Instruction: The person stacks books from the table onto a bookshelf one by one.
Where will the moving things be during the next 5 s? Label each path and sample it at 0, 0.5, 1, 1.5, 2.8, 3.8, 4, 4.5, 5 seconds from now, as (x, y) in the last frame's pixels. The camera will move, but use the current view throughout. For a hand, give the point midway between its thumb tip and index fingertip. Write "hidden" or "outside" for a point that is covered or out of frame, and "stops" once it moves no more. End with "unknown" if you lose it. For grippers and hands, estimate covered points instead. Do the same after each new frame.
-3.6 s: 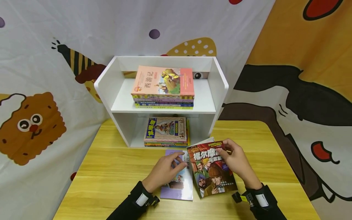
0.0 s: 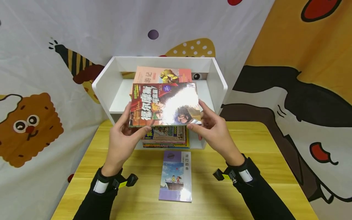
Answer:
red detective book: (166, 105) (162, 96) (161, 92) (162, 86) (163, 81) stops
left hand: (139, 115) (139, 106) (136, 98) (138, 94) (137, 91) (159, 141) (163, 151) (167, 162) (170, 161)
right hand: (197, 113) (194, 105) (192, 100) (192, 94) (191, 90) (200, 146) (198, 156) (193, 169) (190, 167)

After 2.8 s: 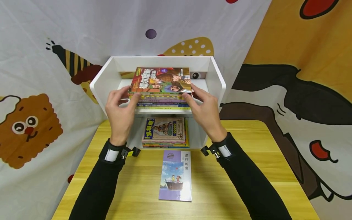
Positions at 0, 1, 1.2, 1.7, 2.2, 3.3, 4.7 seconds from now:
purple and white book: (176, 175) (176, 175) (176, 175) (176, 175) (176, 174) (182, 164) (172, 147)
left hand: (135, 91) (158, 141) (162, 151) (167, 162) (169, 161) (168, 152) (153, 144)
right hand: (189, 90) (199, 146) (197, 155) (192, 168) (189, 166) (194, 159) (198, 155)

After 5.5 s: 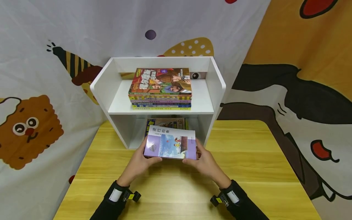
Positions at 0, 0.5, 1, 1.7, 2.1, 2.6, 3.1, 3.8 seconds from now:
purple and white book: (171, 142) (167, 142) (165, 140) (165, 136) (165, 134) (164, 131) stops
left hand: (155, 147) (153, 147) (150, 145) (149, 144) (147, 143) stops
right hand: (191, 149) (185, 146) (185, 145) (185, 143) (185, 141) stops

